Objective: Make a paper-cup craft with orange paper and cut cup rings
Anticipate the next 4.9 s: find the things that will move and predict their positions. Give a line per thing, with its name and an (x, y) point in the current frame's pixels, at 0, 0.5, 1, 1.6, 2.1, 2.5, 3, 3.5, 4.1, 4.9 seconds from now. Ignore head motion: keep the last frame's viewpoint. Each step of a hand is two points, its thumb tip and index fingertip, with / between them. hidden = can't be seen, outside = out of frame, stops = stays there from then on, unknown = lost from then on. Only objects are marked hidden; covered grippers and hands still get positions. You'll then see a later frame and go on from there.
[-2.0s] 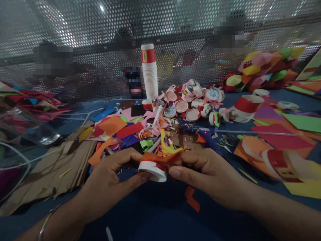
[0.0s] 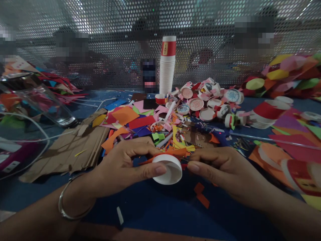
paper-cup craft with orange disc and red tabs: (167, 168) (165, 170) (165, 170) (164, 161) (165, 164) (166, 165) (165, 166) (166, 168) (167, 169) (169, 171)
orange paper piece: (170, 153) (168, 155) (164, 155) (163, 148) (160, 151) (158, 154) (153, 158) (156, 156) (164, 153) (171, 154)
left hand: (167, 168)/(164, 167) (167, 171)/(166, 173) (168, 167)/(163, 170) (165, 163)/(159, 164) (168, 163)/(159, 168) (167, 163)/(161, 167) (170, 164)/(163, 168) (171, 167)/(163, 171) (175, 169)/(167, 172) (175, 172)/(168, 174)
right hand: (183, 162)/(206, 180) (183, 164)/(205, 181) (182, 162)/(202, 182) (184, 160)/(197, 176) (182, 160)/(198, 177) (182, 161)/(198, 179) (180, 162)/(197, 180) (179, 161)/(197, 178) (178, 163)/(193, 178) (179, 164)/(193, 180)

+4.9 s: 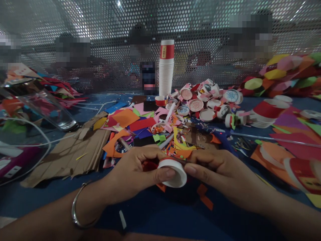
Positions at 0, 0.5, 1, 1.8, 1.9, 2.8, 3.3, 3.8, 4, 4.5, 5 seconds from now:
paper-cup craft with orange disc and red tabs: (172, 172) (170, 174) (170, 177) (169, 173) (169, 174) (169, 175) (167, 168) (173, 166) (178, 157) (175, 159) (173, 162)
black-handled scissors: (192, 163) (190, 166) (190, 166) (191, 163) (191, 164) (190, 157) (190, 159) (197, 160) (204, 150) (200, 151) (194, 156)
orange paper piece: (173, 155) (173, 156) (170, 155) (165, 157) (163, 155) (160, 157) (153, 164) (152, 156) (151, 151) (152, 144) (152, 144)
left hand: (178, 173)/(171, 175) (177, 176)/(169, 179) (176, 180)/(169, 180) (177, 173)/(170, 172) (178, 175)/(169, 173) (179, 176)/(170, 174) (181, 170)/(170, 165) (180, 170)/(175, 148) (171, 171)/(164, 138) (179, 165)/(173, 164) (174, 169)/(163, 167)
right hand: (181, 164)/(196, 181) (181, 169)/(195, 182) (179, 169)/(198, 184) (179, 166)/(188, 178) (179, 169)/(190, 180) (183, 161)/(195, 176) (179, 164)/(185, 173) (176, 173)/(182, 167) (183, 164)/(189, 157) (182, 162)/(186, 158) (182, 160)/(189, 171)

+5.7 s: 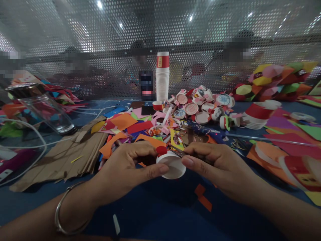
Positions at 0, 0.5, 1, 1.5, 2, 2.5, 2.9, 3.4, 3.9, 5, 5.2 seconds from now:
paper-cup craft with orange disc and red tabs: (171, 164) (169, 163) (169, 164) (169, 163) (169, 163) (166, 157) (164, 156) (167, 154) (163, 144) (163, 153) (165, 154)
black-handled scissors: (188, 155) (189, 156) (189, 156) (189, 156) (189, 151) (194, 146) (195, 145) (194, 139) (195, 138) (198, 143) (197, 143)
left hand: (170, 167)/(156, 172) (167, 164)/(161, 164) (166, 165)/(165, 161) (167, 165)/(161, 165) (168, 163)/(161, 167) (166, 158)/(157, 158) (164, 157)/(158, 154) (167, 155)/(164, 149) (166, 151)/(165, 146) (172, 157)/(166, 149) (174, 159)/(167, 149)
right hand: (178, 158)/(188, 174) (178, 157)/(188, 173) (179, 159)/(189, 175) (179, 159)/(188, 176) (182, 151)/(194, 172) (178, 149)/(194, 158) (178, 148)/(193, 158) (185, 139)/(192, 156) (186, 136)/(188, 153) (178, 152)/(186, 153) (178, 151)/(185, 153)

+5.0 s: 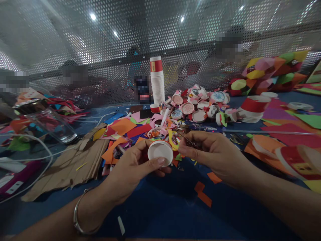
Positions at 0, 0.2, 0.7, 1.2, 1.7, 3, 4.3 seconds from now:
paper-cup craft with orange disc and red tabs: (160, 154) (162, 155) (160, 157) (162, 159) (163, 160) (163, 165) (161, 160)
black-handled scissors: (191, 142) (190, 143) (187, 137) (184, 147) (182, 153) (188, 155) (194, 144)
left hand: (169, 157)/(164, 150) (171, 159)/(164, 150) (165, 157)/(163, 152) (168, 160)/(164, 157) (169, 160)/(161, 160) (162, 166)/(153, 136) (166, 178)/(170, 142)
right hand: (172, 153)/(181, 153) (172, 152)/(180, 153) (178, 138)/(185, 152) (175, 148)/(181, 164) (174, 156)/(177, 169) (171, 171)/(181, 170) (175, 151)/(184, 154)

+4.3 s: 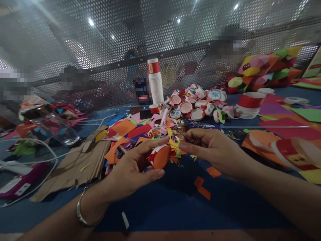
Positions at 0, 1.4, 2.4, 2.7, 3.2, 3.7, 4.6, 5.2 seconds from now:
paper-cup craft with orange disc and red tabs: (160, 157) (166, 165) (169, 160) (168, 165) (173, 173) (167, 156) (164, 156) (163, 156)
black-handled scissors: (191, 141) (191, 144) (188, 145) (188, 144) (188, 147) (189, 141) (199, 126) (228, 114)
left hand: (166, 174)/(168, 140) (157, 172)/(177, 154) (163, 157)/(163, 164) (164, 155)/(163, 168) (171, 162)/(172, 169) (170, 155)/(167, 153) (166, 157)/(167, 156) (158, 163)/(165, 154)
right hand: (173, 147)/(182, 150) (171, 151)/(182, 154) (170, 154)/(181, 156) (170, 151)/(179, 154) (170, 154)/(181, 158) (171, 148)/(178, 149) (182, 131)/(190, 135) (206, 120)/(215, 125)

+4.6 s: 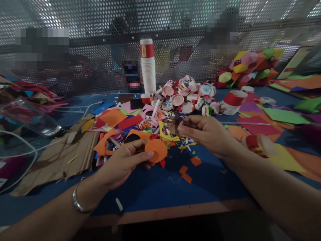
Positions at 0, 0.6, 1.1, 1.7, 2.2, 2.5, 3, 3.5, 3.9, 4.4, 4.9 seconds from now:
paper-cup craft with orange disc and red tabs: (156, 151) (154, 151) (152, 156) (149, 149) (154, 158) (156, 156) (155, 155) (155, 156) (154, 157) stops
black-handled scissors: (190, 125) (216, 116) (236, 148) (234, 152) (231, 156) stops
left hand: (158, 152)/(158, 150) (149, 156)/(157, 149) (146, 155)/(155, 154) (153, 153)/(150, 147) (157, 165)/(156, 152) (156, 161)/(157, 141) (158, 164)/(158, 142) (157, 171)/(160, 141) (152, 167)/(158, 142) (152, 167)/(157, 142) (152, 160)/(153, 141)
right hand: (174, 129)/(180, 131) (197, 119)/(203, 124) (225, 147)/(228, 147) (226, 151)/(231, 148) (173, 165)/(169, 162) (173, 164)/(168, 166) (175, 164)/(166, 165) (174, 162)/(166, 169) (176, 163)/(170, 169) (172, 163)/(166, 168) (173, 162)/(168, 170)

